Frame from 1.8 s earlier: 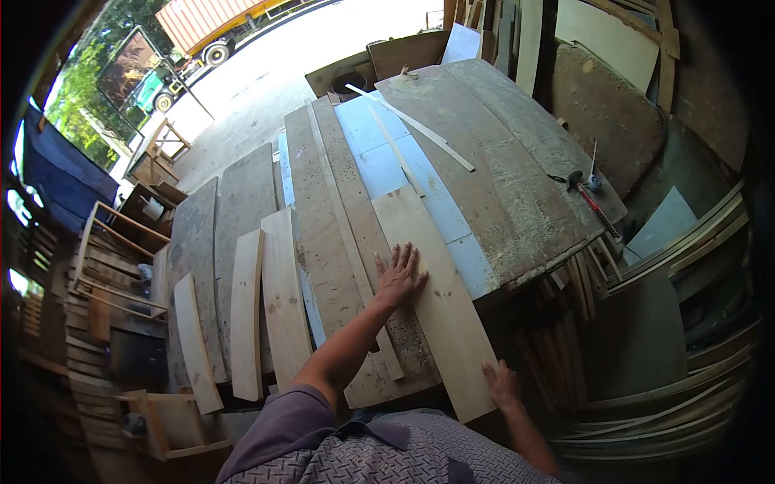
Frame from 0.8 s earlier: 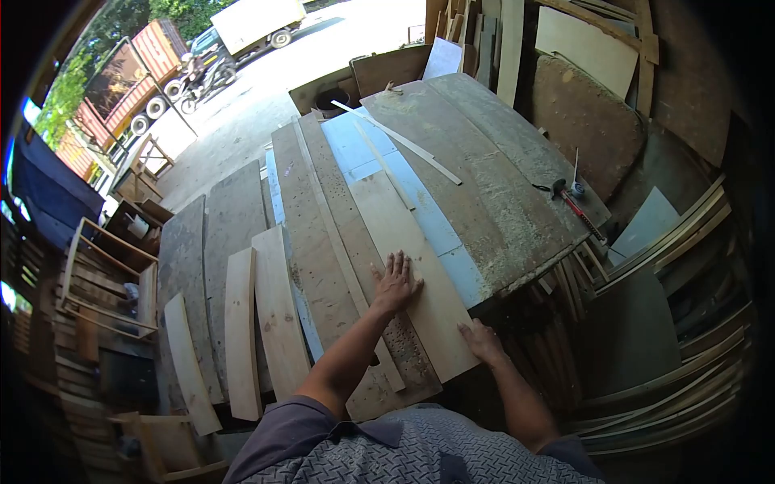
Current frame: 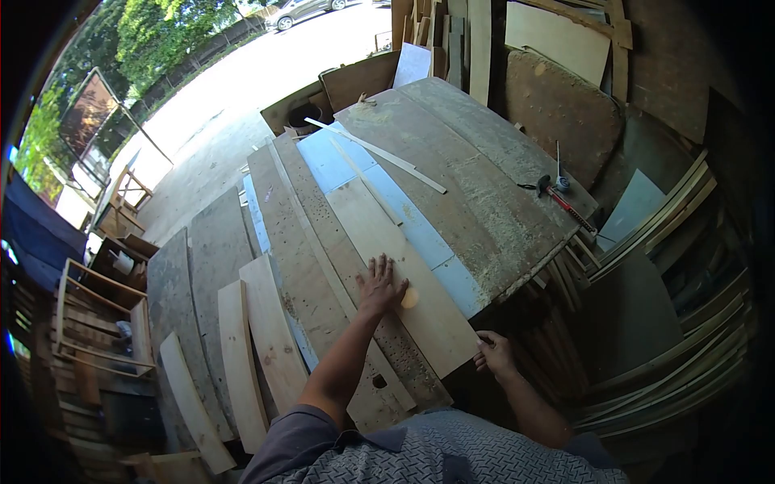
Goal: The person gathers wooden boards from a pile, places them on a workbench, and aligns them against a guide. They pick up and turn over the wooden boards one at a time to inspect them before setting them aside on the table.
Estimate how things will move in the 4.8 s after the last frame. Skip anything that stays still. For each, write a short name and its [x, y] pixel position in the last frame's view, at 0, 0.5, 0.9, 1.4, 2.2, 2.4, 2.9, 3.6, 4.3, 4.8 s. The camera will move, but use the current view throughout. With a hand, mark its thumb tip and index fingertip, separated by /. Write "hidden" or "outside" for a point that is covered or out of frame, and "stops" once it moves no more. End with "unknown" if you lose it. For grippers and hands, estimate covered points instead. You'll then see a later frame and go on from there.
wide pale wooden board with a dark streak: [400, 273] [385, 251] [372, 232] [361, 215] [353, 206] [352, 201] [338, 186] [318, 164] [309, 153] [304, 148]
right hand: [478, 341]/[475, 337] [457, 313]/[457, 310] [441, 293]/[443, 288] [425, 268]/[430, 262] [386, 285]/[390, 286] [379, 276]/[383, 276] [361, 253]/[364, 252] [341, 214]/[343, 212] [335, 189]/[333, 191] [320, 181]/[333, 170]

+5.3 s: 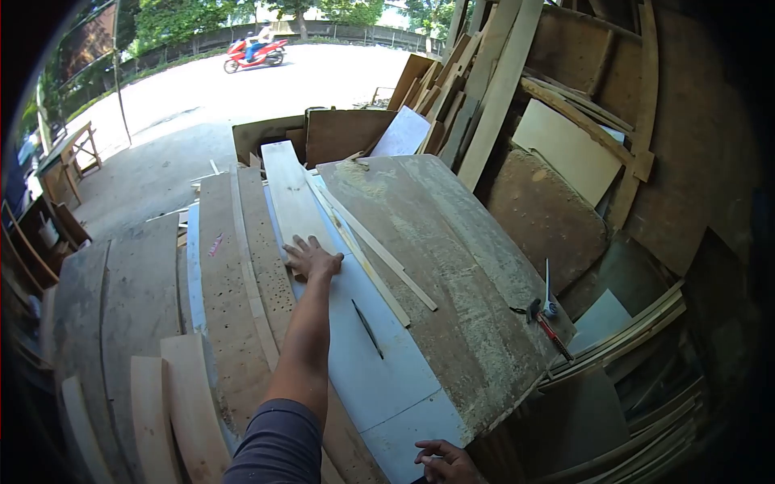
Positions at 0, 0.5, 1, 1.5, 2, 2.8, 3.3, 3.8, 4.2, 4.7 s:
wide pale wooden board with a dark streak: [298, 203] [296, 246] [345, 408] [473, 459] outside outside outside outside outside [427, 482]
long narrow wooden guide strip: [258, 309] [258, 309] [258, 309] [292, 378] [354, 415] [358, 420] [355, 424] [360, 435] stops
left hand: [343, 257]/[312, 238] [313, 299]/[295, 282] outside/[359, 473] [326, 425]/[305, 416] [394, 469]/[378, 463] [379, 446]/[368, 444] [382, 449]/[367, 444] [380, 454]/[360, 429] stops
right hand: [428, 458]/[419, 445] [390, 418]/[378, 412] [366, 406]/[348, 414] outside/[509, 477] outside outside outside outside outside outside/[467, 483]

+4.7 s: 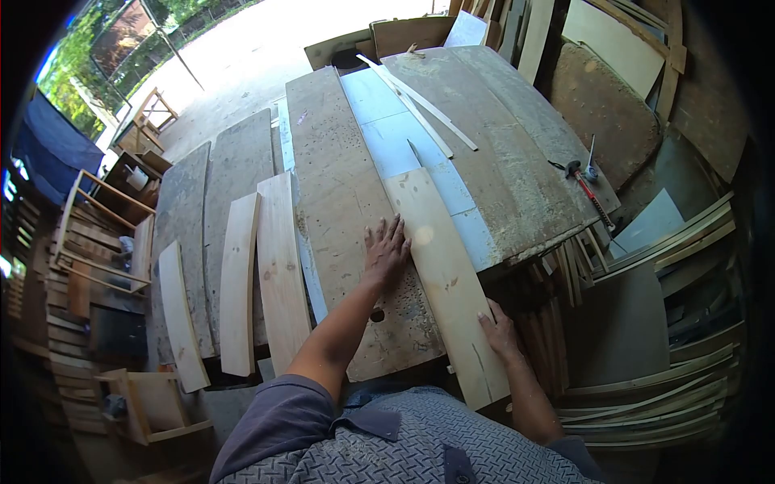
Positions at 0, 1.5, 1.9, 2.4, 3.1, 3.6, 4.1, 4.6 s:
wide pale wooden board with a dark streak: [448, 281] [438, 244] [430, 233] [417, 205] [404, 177] [392, 156] [383, 139] [385, 136]
left hand: [408, 241]/[400, 219] [437, 260]/[427, 234] [432, 244]/[420, 220] [420, 214]/[410, 191] [418, 201]/[408, 181] [407, 174]/[397, 159] [397, 152]/[388, 139] [404, 160]/[394, 145]
right hand: [481, 314]/[486, 298] [500, 338]/[500, 335] [496, 327]/[494, 323] [481, 291]/[480, 288] [462, 248]/[462, 245] [449, 219]/[449, 216] [436, 196]/[440, 193] [405, 209]/[408, 209]

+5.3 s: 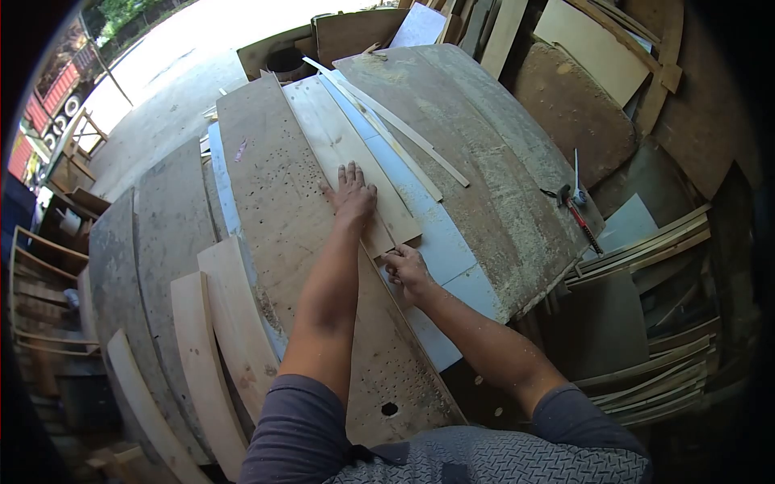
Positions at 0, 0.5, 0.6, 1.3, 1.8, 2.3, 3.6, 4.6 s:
wide pale wooden board with a dark streak: [349, 163] [342, 151] [339, 146] [320, 108] [308, 96] [308, 89] [210, 354] outside
left hand: [369, 185]/[355, 166] [359, 172]/[348, 154] unknown
right hand: [382, 255]/[388, 256] [369, 240]/[376, 240] [366, 234]/[373, 234] [338, 162]/[339, 167] [331, 143]/[329, 148] [334, 118]/[335, 124] [537, 396]/[531, 398] [458, 296]/[456, 284]

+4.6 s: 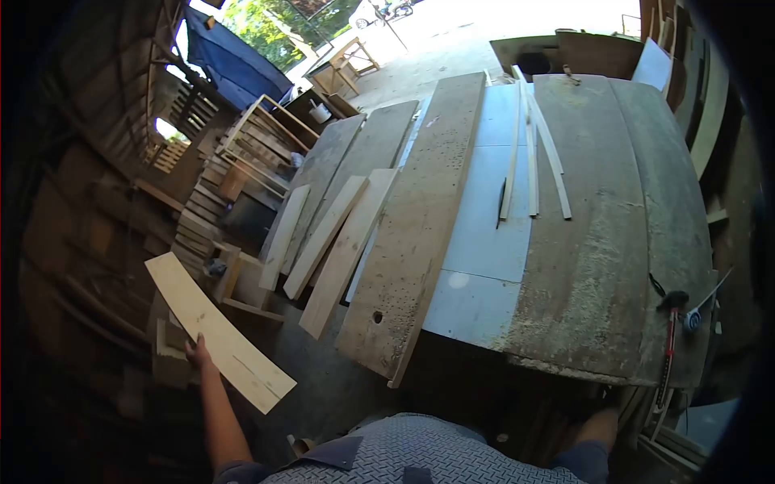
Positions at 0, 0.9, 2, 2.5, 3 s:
wide pale wooden board with a dark streak: [213, 336] [220, 323] [335, 275] [316, 335] [334, 325]
wide pale wooden board with knots: [348, 252] [348, 252] [362, 258] [376, 258] [347, 248]
left hand: [200, 333]/[193, 333] [215, 334]/[210, 327] [293, 292]/[301, 293] [304, 292]/[319, 302] [275, 284]/[288, 283]
right hand: [519, 323]/[529, 315] [453, 402]/[460, 394] [319, 332]/[325, 337] [291, 375]/[293, 380] [309, 370]/[312, 377]

